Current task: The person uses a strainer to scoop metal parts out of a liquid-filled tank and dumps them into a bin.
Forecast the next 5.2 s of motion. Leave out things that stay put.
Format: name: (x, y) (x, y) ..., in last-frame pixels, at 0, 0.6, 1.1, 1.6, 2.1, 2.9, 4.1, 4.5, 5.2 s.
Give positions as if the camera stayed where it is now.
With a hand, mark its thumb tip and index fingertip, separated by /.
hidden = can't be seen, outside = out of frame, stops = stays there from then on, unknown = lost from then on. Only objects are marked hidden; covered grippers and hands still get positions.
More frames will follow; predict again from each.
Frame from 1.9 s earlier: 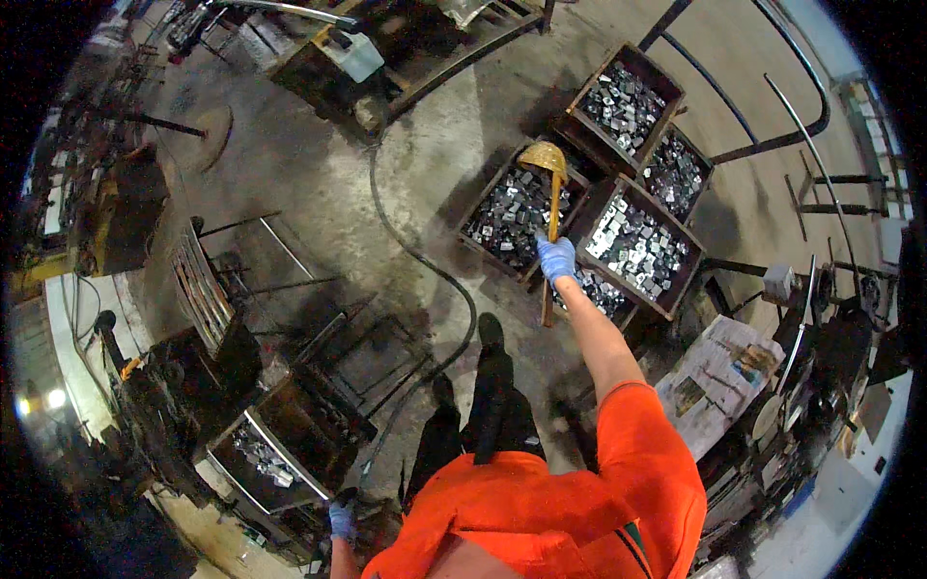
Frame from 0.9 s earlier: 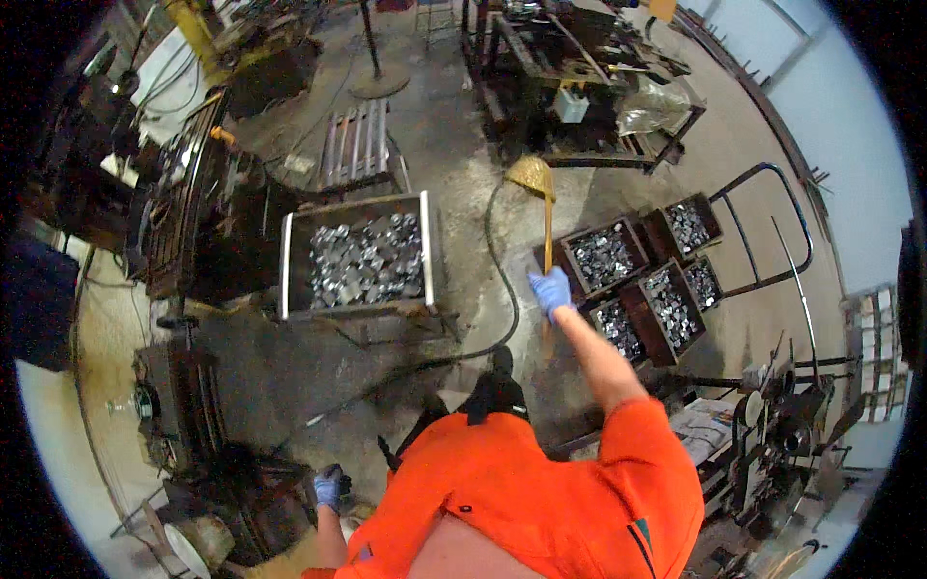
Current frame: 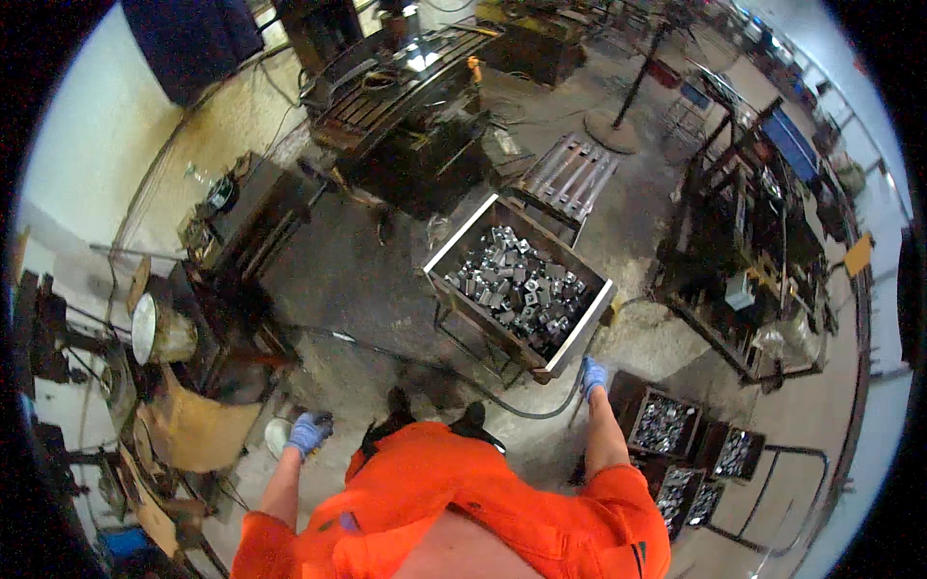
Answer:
wicker strainer with wooden handle: (604, 323) (705, 283) (517, 149) (447, 134) (390, 124) (356, 127) (343, 105) (349, 119) (346, 122)
handful of small metal parts: hidden hidden hidden hidden hidden (400, 103) (385, 36) (364, 69) (382, 108)
left hand: (329, 425)/(329, 418) (298, 357)/(302, 358) (282, 249)/(285, 244) (287, 129)/(293, 126) (360, 57)/(372, 52) (391, 100)/(402, 102) (383, 42)/(390, 38) (361, 69)/(370, 67) (383, 75)/(394, 77)
right hand: (587, 359)/(582, 365) (675, 302)/(661, 302) (496, 182)/(484, 192) (445, 145)/(429, 154) (355, 160)/(347, 152) (307, 144)/(300, 146) (309, 116)/(300, 125) (319, 135)/(313, 136) (306, 136)/(300, 135)

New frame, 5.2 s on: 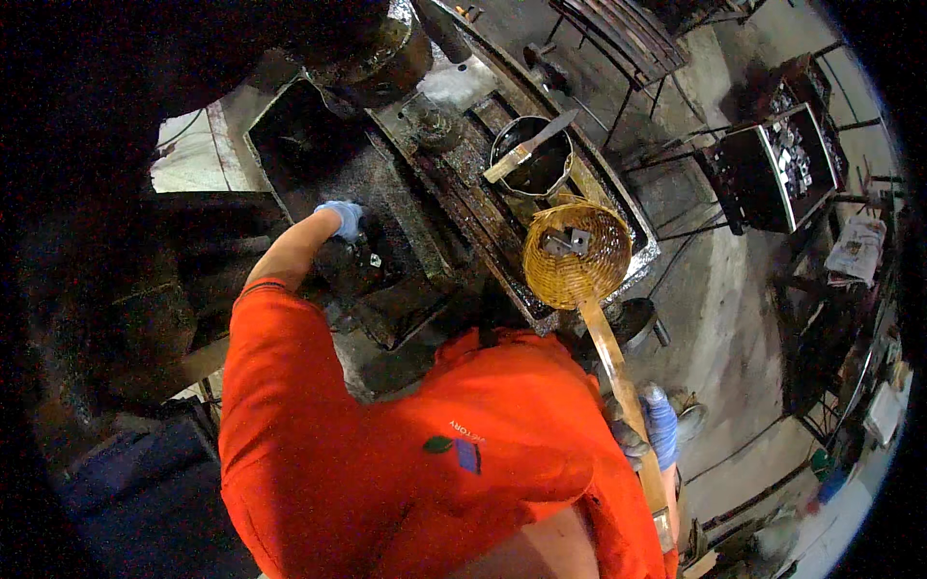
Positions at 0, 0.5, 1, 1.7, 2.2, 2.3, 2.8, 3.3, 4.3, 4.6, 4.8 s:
handful of small metal parts: hidden hidden (369, 220) (382, 218) (366, 197) (362, 195) (374, 195) (373, 202) (361, 203) (568, 258) (556, 244)
left hand: (353, 238)/(354, 219) (355, 232)/(355, 210) (364, 235)/(366, 214) (387, 232)/(379, 206) (371, 201)/(363, 190) (367, 200)/(361, 193) (378, 206)/(377, 186) (377, 208)/(377, 190) (384, 211)/(366, 172) (570, 268)/(592, 223) (538, 256)/(554, 209)
right hand: (652, 390)/(622, 403) (654, 394)/(617, 398) (656, 392)/(615, 402) (656, 392)/(614, 401) (649, 392)/(623, 394) (651, 389)/(623, 392) (648, 386)/(626, 390) (647, 389)/(623, 393) (660, 368)/(609, 394) stops

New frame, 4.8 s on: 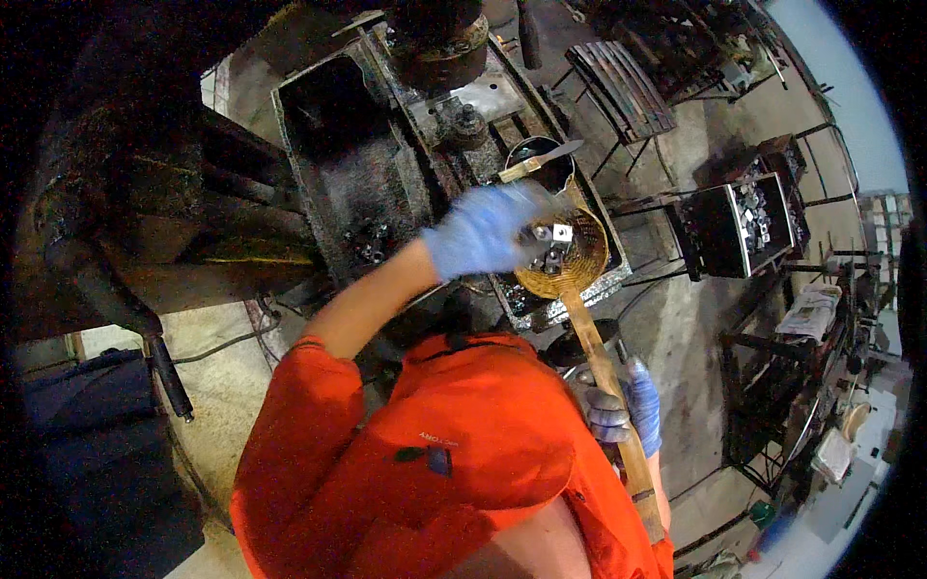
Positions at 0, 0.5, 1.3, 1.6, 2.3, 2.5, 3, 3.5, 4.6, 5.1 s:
handful of small metal parts: hidden hidden (377, 206) (395, 223) (377, 244) (391, 206) (554, 252) (548, 246) stops
left hand: (541, 244)/(561, 207) (373, 239)/(371, 225) (374, 210)/(373, 204) (392, 220)/(389, 207) (373, 237)/(378, 223) (384, 220)/(388, 198) (549, 263)/(561, 238) (379, 215)/(378, 197) (355, 253)/(373, 233) (357, 246)/(368, 237)

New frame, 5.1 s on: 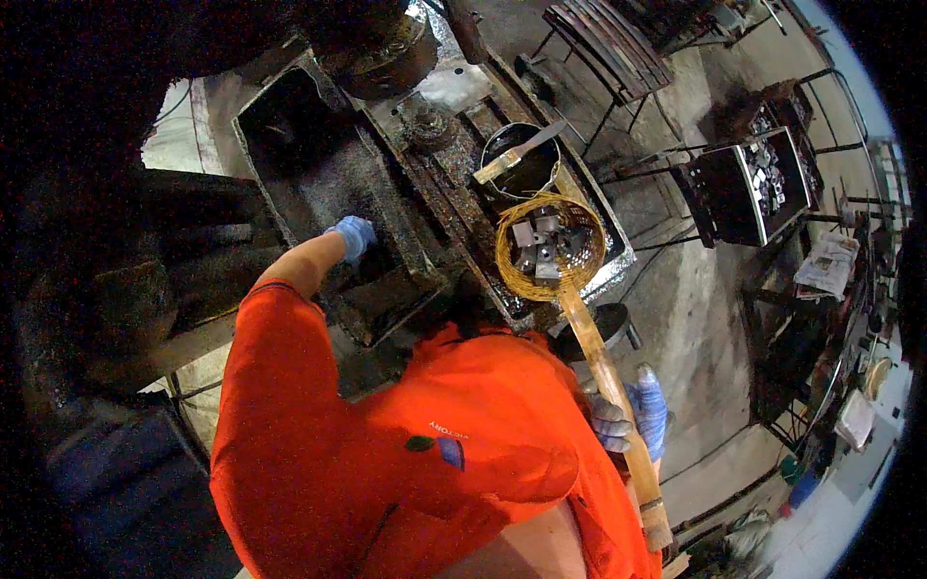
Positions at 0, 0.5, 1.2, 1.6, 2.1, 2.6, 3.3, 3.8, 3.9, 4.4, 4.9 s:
handful of small metal parts: (371, 234) (351, 200) (528, 233) (540, 252) hidden hidden hidden hidden hidden hidden hidden
handful of small metal parts: hidden hidden (365, 268) (365, 268) hidden hidden (397, 253) (399, 250) (394, 251) (410, 226) (549, 242)
left hand: (353, 255)/(363, 243) (350, 213)/(345, 195) (527, 242)/(530, 211) (357, 248)/(355, 239) (391, 253)/(393, 248) (401, 245)/(401, 245) (392, 261)/(391, 259) (395, 258)/(396, 258) (391, 257)/(393, 255) (437, 239)/(439, 206) (385, 193)/(384, 176)
right hand: (648, 369)/(593, 386) (649, 359)/(596, 379) (648, 354)/(597, 381) (649, 354)/(597, 378) (655, 351)/(601, 378) (643, 357)/(590, 381) (631, 369)/(581, 388) (632, 371)/(580, 389) (630, 370)/(578, 388) (638, 360)/(589, 384) (639, 358)/(589, 382)

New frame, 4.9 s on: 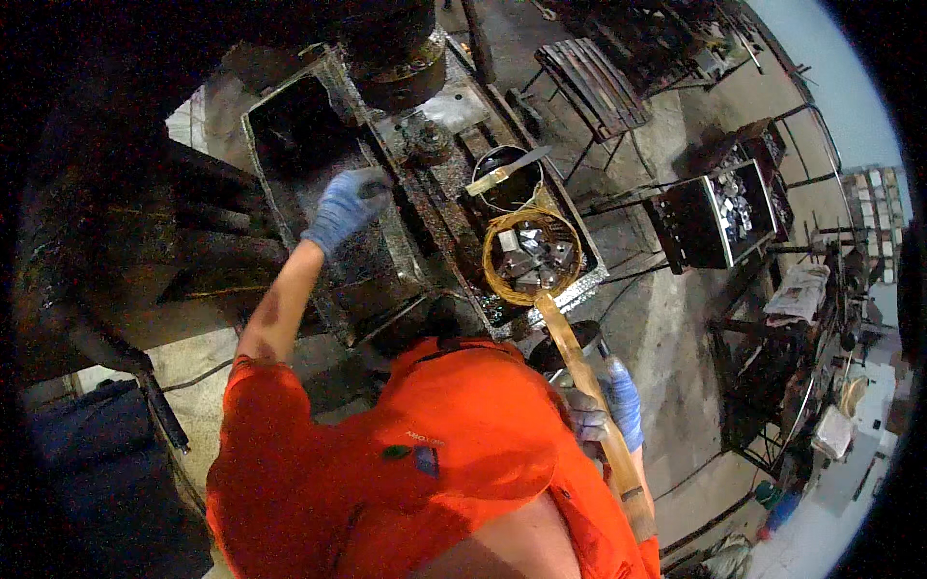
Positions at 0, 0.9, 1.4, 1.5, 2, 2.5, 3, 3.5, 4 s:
dark rectangular metal tank with handle: (332, 195) (332, 195) (332, 195) (332, 195) (332, 195) (343, 210) (356, 231) (356, 241) (351, 195)
left hand: (387, 196)/(387, 181) (369, 286)/(372, 283) (368, 250)/(371, 245) (379, 226)/(374, 222) (389, 359)/(393, 340) (383, 322)/(400, 321) (416, 359)/(432, 353) (415, 349)/(431, 343) (402, 298)/(415, 291)
right hand: (615, 357)/(568, 378) (621, 363)/(571, 380) (618, 359)/(568, 381) (617, 359)/(575, 379) (619, 352)/(580, 382) (625, 354)/(595, 380) (619, 349)/(587, 384) stops

